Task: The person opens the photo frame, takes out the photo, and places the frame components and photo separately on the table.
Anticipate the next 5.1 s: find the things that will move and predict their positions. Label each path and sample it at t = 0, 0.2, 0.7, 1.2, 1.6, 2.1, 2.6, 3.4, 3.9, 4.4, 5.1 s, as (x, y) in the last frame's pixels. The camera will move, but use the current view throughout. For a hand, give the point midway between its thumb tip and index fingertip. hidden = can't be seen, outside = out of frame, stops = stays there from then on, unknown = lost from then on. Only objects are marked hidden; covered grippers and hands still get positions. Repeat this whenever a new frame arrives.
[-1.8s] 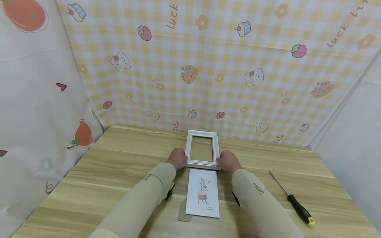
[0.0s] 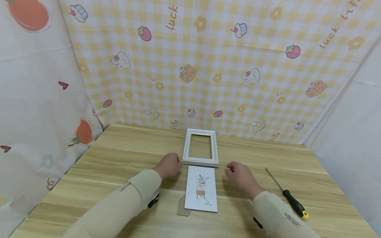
clear plastic pane: (201, 188) (201, 188) (201, 188) (201, 188) (201, 188) (201, 188) (201, 188) (201, 188) (200, 187) (195, 187) (184, 187)
left hand: (177, 166) (178, 173) (182, 185) (184, 188) (185, 189) (187, 188) (187, 187) (188, 186) (189, 186) (181, 185) (170, 183)
right hand: (226, 170) (224, 176) (219, 186) (216, 190) (215, 191) (214, 193) (214, 190) (213, 191) (213, 189) (207, 186) (195, 186)

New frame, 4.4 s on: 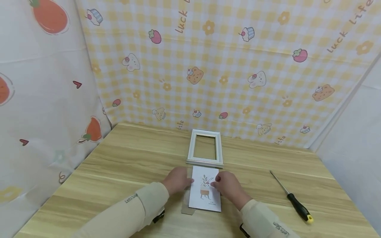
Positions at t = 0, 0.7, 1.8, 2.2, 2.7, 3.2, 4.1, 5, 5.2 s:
clear plastic pane: (199, 186) (189, 185) (174, 183) (173, 184) stops
left hand: (187, 184) (176, 181) (159, 180) (158, 181) (158, 183) (158, 183) (158, 184) (159, 186) (163, 184)
right hand: (212, 186) (200, 185) (186, 181) (185, 182) (184, 184) (184, 185) (184, 185) (185, 181) (191, 172)

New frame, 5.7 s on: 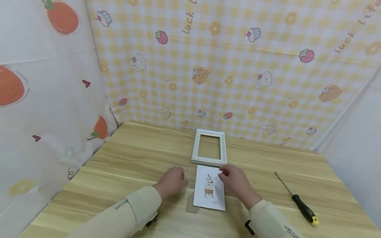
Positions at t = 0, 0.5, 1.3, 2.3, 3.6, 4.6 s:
left hand: (181, 184) (191, 187) (196, 191) (196, 190) (195, 188) (196, 186)
right hand: (218, 174) (226, 185) (224, 197) (222, 196) (223, 192) (222, 189)

